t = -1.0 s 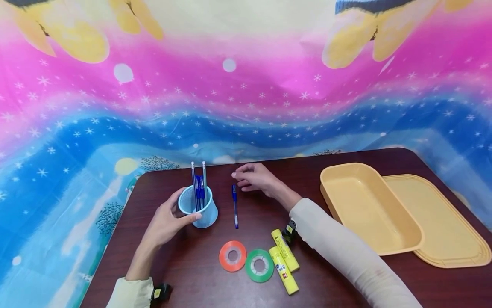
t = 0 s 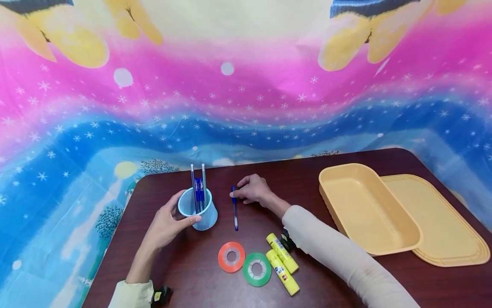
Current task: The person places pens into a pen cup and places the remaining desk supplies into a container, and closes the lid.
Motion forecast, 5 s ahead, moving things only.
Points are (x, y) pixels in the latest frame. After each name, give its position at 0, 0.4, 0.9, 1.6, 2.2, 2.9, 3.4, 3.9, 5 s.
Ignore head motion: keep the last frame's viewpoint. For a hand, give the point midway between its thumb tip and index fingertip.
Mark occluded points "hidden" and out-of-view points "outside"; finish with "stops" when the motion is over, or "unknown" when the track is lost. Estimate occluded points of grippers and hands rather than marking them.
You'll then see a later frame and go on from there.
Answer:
blue ballpoint pen: (234, 209) (235, 208) (235, 209) (238, 207) (236, 202) (233, 189) (225, 178) (217, 170) (204, 183)
right hand: (237, 191) (236, 195) (235, 197) (235, 195) (233, 189) (233, 176) (227, 165) (221, 157) (205, 172)

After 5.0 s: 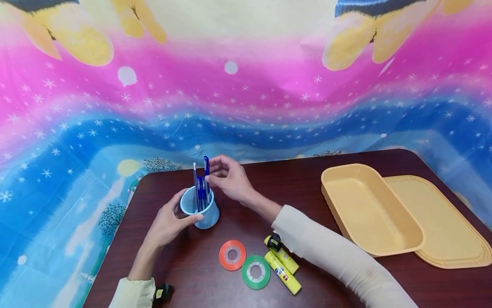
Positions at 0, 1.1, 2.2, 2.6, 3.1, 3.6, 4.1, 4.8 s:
blue ballpoint pen: (207, 182) (204, 192) hidden hidden hidden hidden hidden hidden
left hand: (197, 201) (198, 201) (197, 201) (195, 202) (184, 195) (201, 203) (223, 221) (228, 236)
right hand: (208, 171) (210, 180) (246, 183) (271, 184) (299, 186) (331, 188) (370, 190) (406, 194)

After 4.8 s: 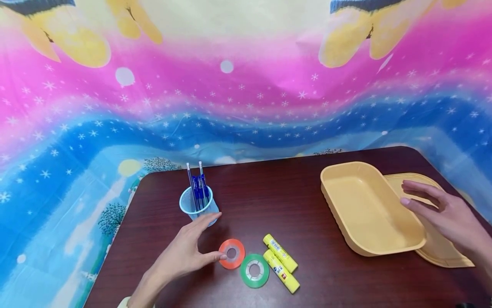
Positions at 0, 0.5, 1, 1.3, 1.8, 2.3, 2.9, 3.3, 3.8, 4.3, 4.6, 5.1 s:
orange tape roll: (231, 254) (231, 254) (231, 254) (231, 254) (232, 252) (233, 249) (240, 232) (261, 223) (290, 214) (327, 209) (344, 207) (368, 217)
left hand: (226, 235) (226, 238) (229, 244) (232, 249) (232, 254) (234, 250) (242, 234) (263, 225) (292, 214) (329, 210) (346, 208) (371, 219)
right hand: (406, 193) (408, 199) (406, 203) (405, 206) (401, 207) (401, 202) (397, 199) stops

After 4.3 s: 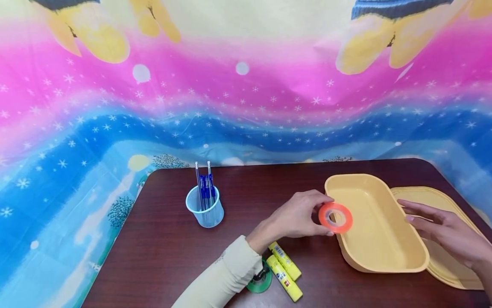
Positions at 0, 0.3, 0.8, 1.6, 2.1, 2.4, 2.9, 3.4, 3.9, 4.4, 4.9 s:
orange tape roll: (335, 217) (353, 217) (377, 229) (373, 250) stops
green tape roll: (258, 277) (258, 277) (258, 277) (258, 277) (258, 277) (258, 277) (258, 277) (259, 274) (258, 274) (260, 269) (275, 246)
left hand: (337, 219) (355, 219) (381, 232) (382, 236) (328, 237) (300, 246) (269, 257) (264, 271) (264, 278) (266, 273) (281, 248)

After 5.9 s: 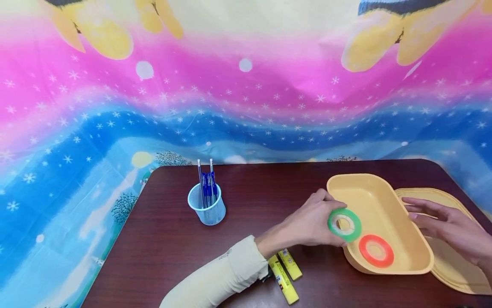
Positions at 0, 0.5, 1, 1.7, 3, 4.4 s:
green tape roll: (344, 225) (365, 222) (379, 230) (382, 239) (368, 242) (368, 242)
yellow glue stick: (290, 264) (290, 264) (290, 264) (290, 264) (290, 264) (281, 258)
left hand: (351, 227) (372, 226) (386, 234) (389, 243) (321, 234) (286, 250)
right hand: (411, 209) (406, 205) (403, 204) stops

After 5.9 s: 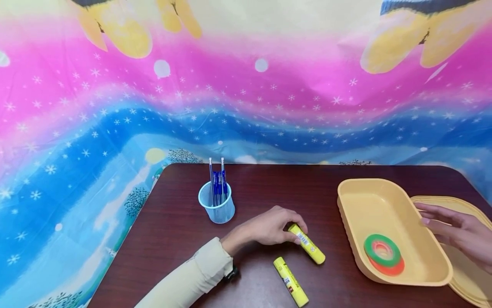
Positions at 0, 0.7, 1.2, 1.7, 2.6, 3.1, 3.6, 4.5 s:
yellow glue stick: (307, 244) (334, 219) (359, 211) (374, 210) (376, 220) (375, 229) (363, 205) (363, 205)
left hand: (307, 239) (334, 216) (359, 208) (379, 208) (387, 218) (383, 219) (355, 223) (308, 262)

